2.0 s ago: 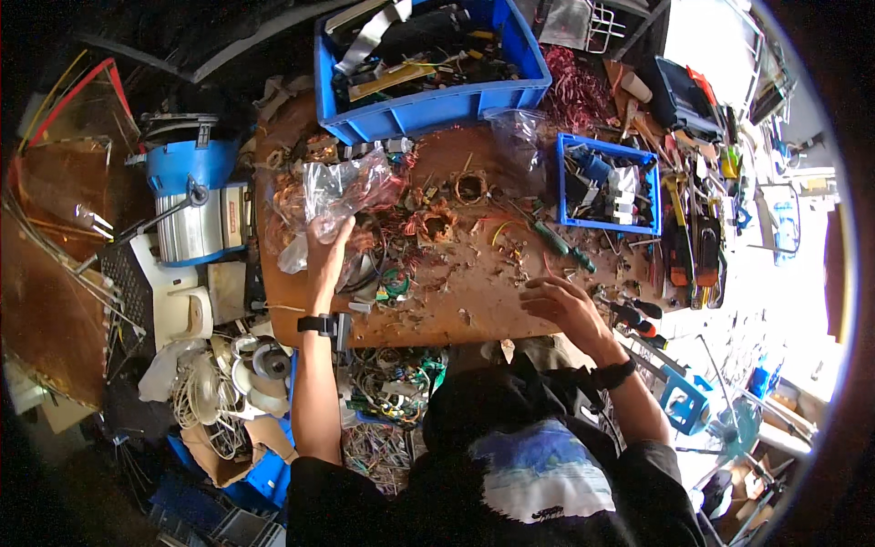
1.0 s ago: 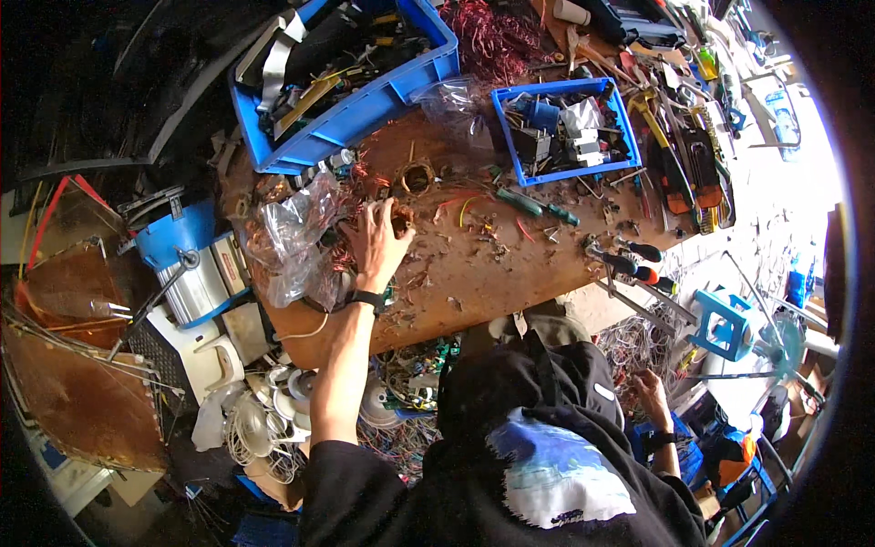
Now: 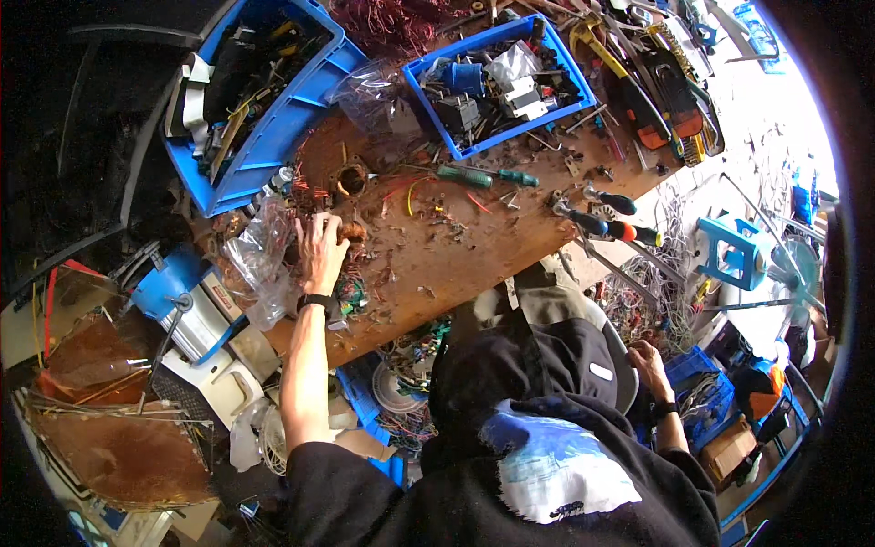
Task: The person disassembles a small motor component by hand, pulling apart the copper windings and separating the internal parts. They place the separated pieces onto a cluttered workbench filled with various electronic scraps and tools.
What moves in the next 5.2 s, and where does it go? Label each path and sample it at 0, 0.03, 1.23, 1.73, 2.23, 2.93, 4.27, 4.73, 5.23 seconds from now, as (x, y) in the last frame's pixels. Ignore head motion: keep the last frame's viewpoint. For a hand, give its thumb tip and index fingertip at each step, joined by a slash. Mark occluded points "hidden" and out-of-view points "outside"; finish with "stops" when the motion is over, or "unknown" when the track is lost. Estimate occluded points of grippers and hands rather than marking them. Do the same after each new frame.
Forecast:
square motor stator with copper windings: (349, 234) (349, 235) (472, 331) (512, 352) (524, 365) (493, 369) (492, 379) (491, 387) (476, 378)
left hand: (345, 239)/(337, 221) (344, 240)/(336, 223) (465, 334)/(445, 317) (492, 352)/(472, 344) (504, 368)/(487, 364) (509, 396)/(494, 381) (504, 409)/(489, 397) (471, 394)/(472, 375) (507, 394)/(469, 362)
right hand: (631, 349)/(628, 350) (630, 349)/(627, 349) (478, 296)/(453, 329) (511, 307)/(495, 370) (512, 317)/(505, 383) (482, 320)/(471, 384) (479, 329)/(467, 400) (491, 329)/(473, 391) (479, 317)/(463, 390)

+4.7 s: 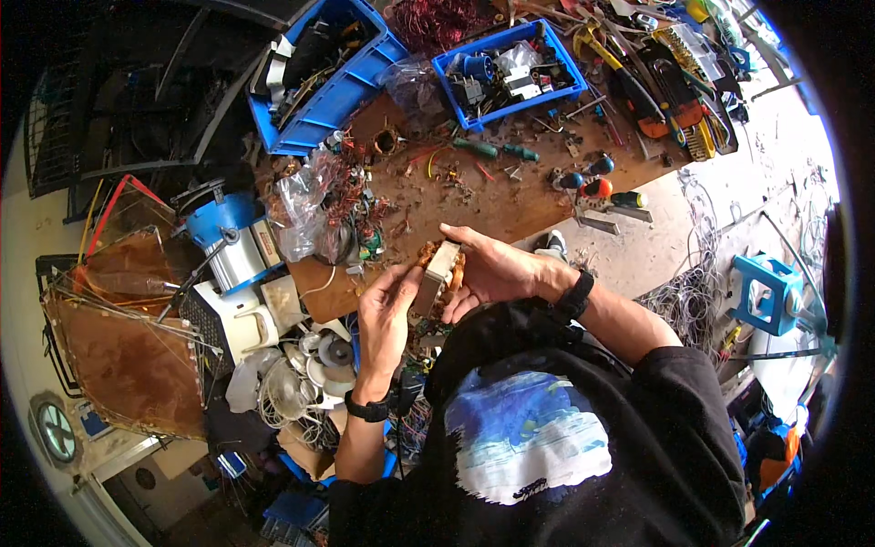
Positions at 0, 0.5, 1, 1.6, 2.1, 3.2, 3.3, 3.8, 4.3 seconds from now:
square motor stator with copper windings: (437, 279) (427, 269) (427, 269) (427, 268) (424, 270) (408, 282) (408, 282) (410, 285) (416, 285)
left hand: (414, 273)/(424, 266) (448, 283)/(425, 257) (409, 274)/(415, 254) (405, 279)/(413, 253) (397, 280)/(414, 260) (370, 281)/(395, 260) (369, 283)/(395, 261) (367, 299)/(382, 264) (379, 300)/(381, 264)
right hand: (444, 224)/(424, 286) (441, 221)/(418, 287) (446, 230)/(434, 247) (446, 240)/(431, 252) (443, 242)/(435, 256) (441, 247)/(427, 256) (442, 248)/(427, 255) (445, 263)/(424, 257) (452, 260)/(426, 252)

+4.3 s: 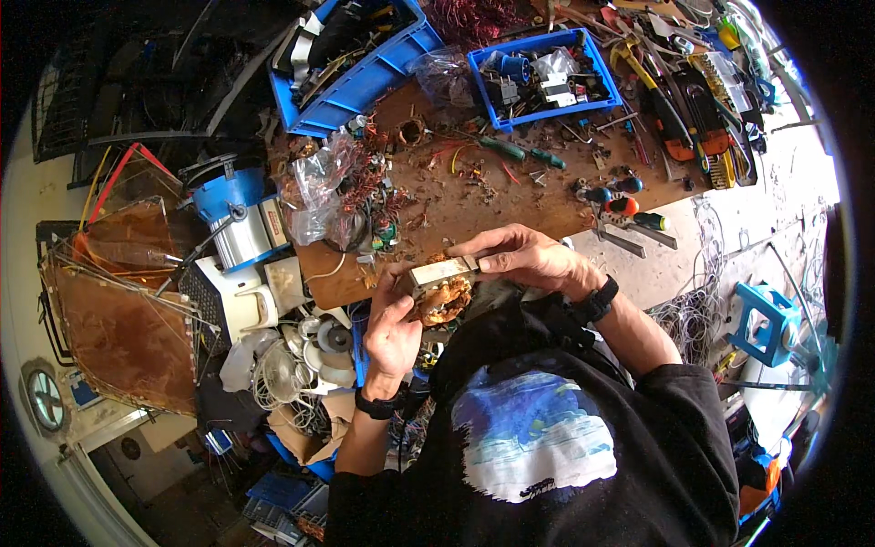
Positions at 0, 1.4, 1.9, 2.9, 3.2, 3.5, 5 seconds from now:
square motor stator with copper windings: (442, 286) (486, 267) (522, 253) (529, 225) (515, 208) (514, 205) (526, 207)
left hand: (402, 299)/(406, 261) (480, 287)/(474, 264) (521, 268)/(512, 255) (523, 248)/(508, 220) (509, 227)/(497, 211) (509, 224)/(494, 204) (516, 224)/(510, 206)
right hand: (481, 264)/(454, 253) (507, 266)/(491, 256) (543, 257)/(540, 257) (539, 228)/(537, 223) (527, 226)/(524, 208) (526, 223)/(524, 204) (544, 199)/(532, 195)

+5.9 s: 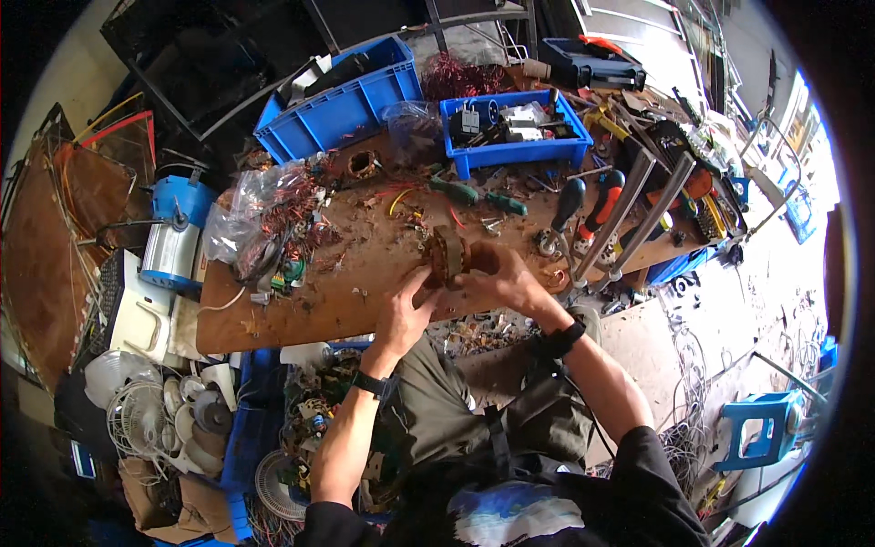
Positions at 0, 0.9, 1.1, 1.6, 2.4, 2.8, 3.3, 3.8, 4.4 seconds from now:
square motor stator with copper windings: (447, 256) (477, 288) (468, 295) (461, 276) (453, 281) (453, 273) stops
left hand: (437, 292)/(429, 267) (471, 234)/(471, 218) (464, 246)/(465, 225) (440, 240)/(433, 238) (442, 299)/(440, 291) (445, 292)/(441, 283) (446, 299)/(438, 285) (437, 300)/(429, 281) (442, 295)/(429, 272)
right hand: (458, 280)/(458, 261) (470, 309)/(482, 282) (469, 316)/(481, 291) (479, 286)/(486, 270) (462, 315)/(472, 274) (466, 310)/(478, 268) (476, 304)/(479, 271) (478, 305)/(478, 283) (492, 289)/(493, 258)

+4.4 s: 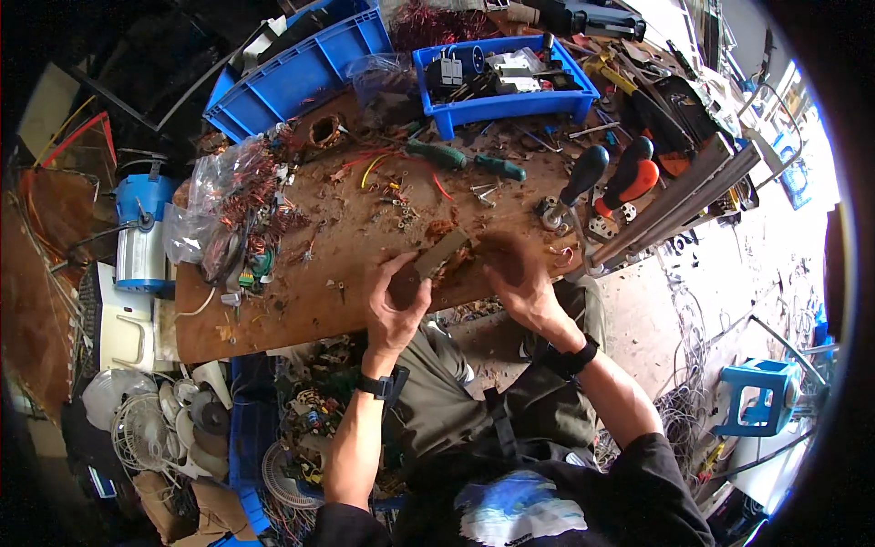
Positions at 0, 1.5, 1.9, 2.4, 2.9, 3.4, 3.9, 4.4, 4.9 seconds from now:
square motor stator with copper windings: (443, 253) (432, 266) stops
left hand: (430, 282)/(412, 255) (434, 285)/(399, 243) stops
right hand: (488, 270)/(487, 233) (479, 284)/(480, 263) (476, 281)/(477, 269) (479, 278)/(480, 264) stops

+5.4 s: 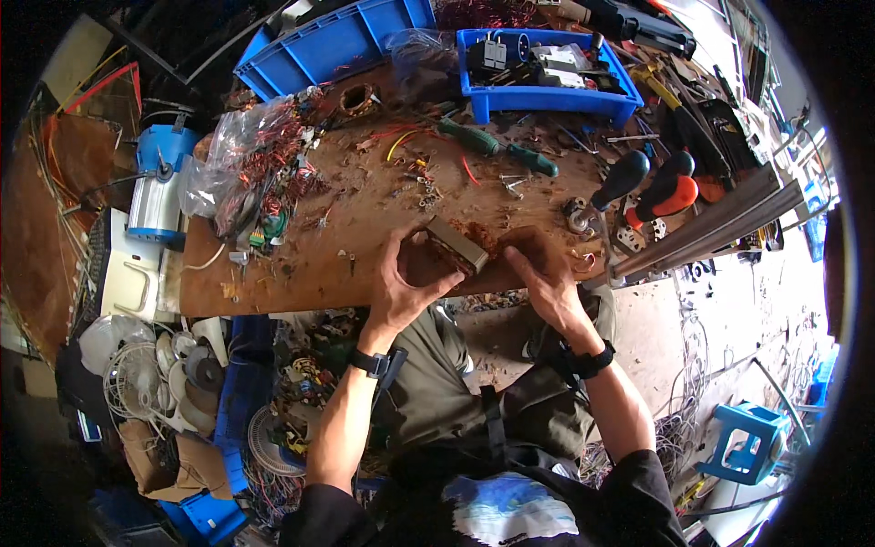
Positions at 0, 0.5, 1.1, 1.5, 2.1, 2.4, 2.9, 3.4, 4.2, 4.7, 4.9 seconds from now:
left hand: (458, 277)/(427, 221) (445, 257)/(432, 222) (439, 258)/(425, 228) (434, 257)/(428, 229) (436, 263)/(431, 231) (442, 268)/(433, 231) (449, 276)/(437, 229) (454, 283)/(443, 232) stops
right hand: (509, 249)/(507, 240) (517, 243)/(522, 221) (500, 256)/(507, 224) (501, 254)/(508, 224) (508, 253)/(509, 224) (509, 249)/(510, 220) (490, 272)/(510, 215) (472, 284)/(502, 213) (477, 282)/(505, 216) stops

